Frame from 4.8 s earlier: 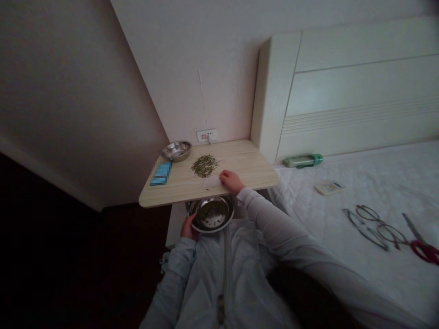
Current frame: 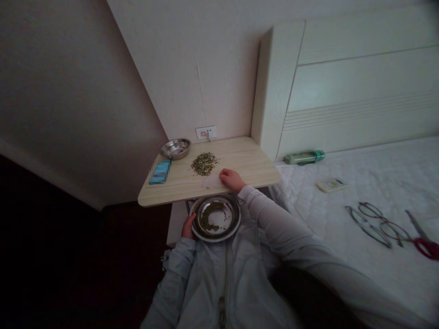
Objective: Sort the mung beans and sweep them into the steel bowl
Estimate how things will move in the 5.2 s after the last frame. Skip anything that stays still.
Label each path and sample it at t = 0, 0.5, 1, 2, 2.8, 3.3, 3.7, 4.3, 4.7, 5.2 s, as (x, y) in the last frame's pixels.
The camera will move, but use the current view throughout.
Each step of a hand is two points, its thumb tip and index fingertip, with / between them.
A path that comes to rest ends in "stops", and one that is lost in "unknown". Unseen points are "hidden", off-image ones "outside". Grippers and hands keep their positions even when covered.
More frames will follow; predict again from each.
steel bowl with mung beans: (215, 218) (215, 218) (212, 217) (209, 214) (205, 214) (207, 215) stops
left hand: (195, 213)/(198, 215) (196, 213)/(198, 214) (194, 218)/(194, 217) (200, 225)/(195, 219) (200, 226)/(196, 223) stops

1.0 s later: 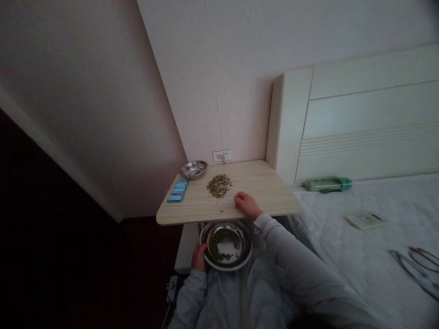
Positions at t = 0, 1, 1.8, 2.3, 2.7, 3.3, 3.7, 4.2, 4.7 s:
left hand: (208, 243)/(208, 242) (213, 252)/(209, 244) (213, 253)/(209, 249) stops
right hand: (237, 201)/(235, 203) (237, 199)/(235, 201) (238, 199)/(236, 201) (237, 199)/(236, 200) (238, 199)/(236, 201) (237, 200)/(235, 203) (236, 202)/(235, 203) (232, 206)/(232, 207) (229, 206)/(231, 207)

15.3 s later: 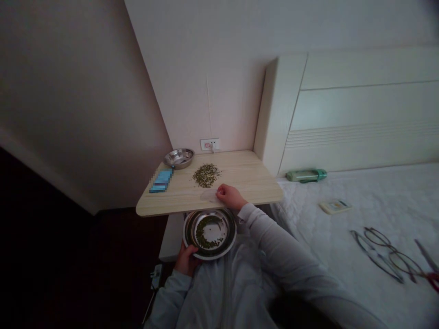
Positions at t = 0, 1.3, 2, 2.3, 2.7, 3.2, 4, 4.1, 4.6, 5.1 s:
clear plastic scraper: (209, 195) hidden hidden hidden hidden hidden (234, 174) (233, 173) (212, 180) (209, 181)
right hand: (219, 194)/(219, 193) (236, 191)/(232, 191) (237, 187)/(233, 186) (237, 187)/(232, 186) (236, 187)/(230, 183) (235, 182)/(230, 179) (242, 175)/(239, 173) (241, 175)/(238, 173) (218, 179)/(213, 177) (216, 182)/(211, 180)

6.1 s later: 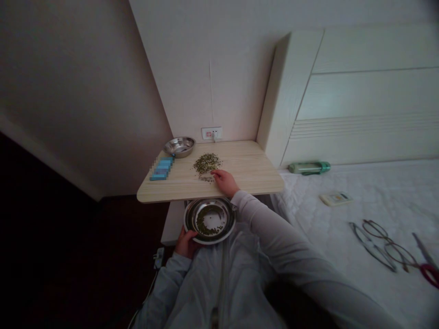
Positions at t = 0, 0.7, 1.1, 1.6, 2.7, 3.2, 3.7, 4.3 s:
clear plastic scraper: (206, 175) (221, 175) (220, 177) (219, 177) (219, 180) (217, 184) (218, 179) (213, 183)
right hand: (215, 176)/(210, 174) (232, 174)/(227, 172) (229, 176)/(225, 173) (229, 176)/(225, 175) (228, 176)/(225, 177) (225, 180)/(223, 182) (226, 175)/(222, 177) (221, 178)/(219, 178)

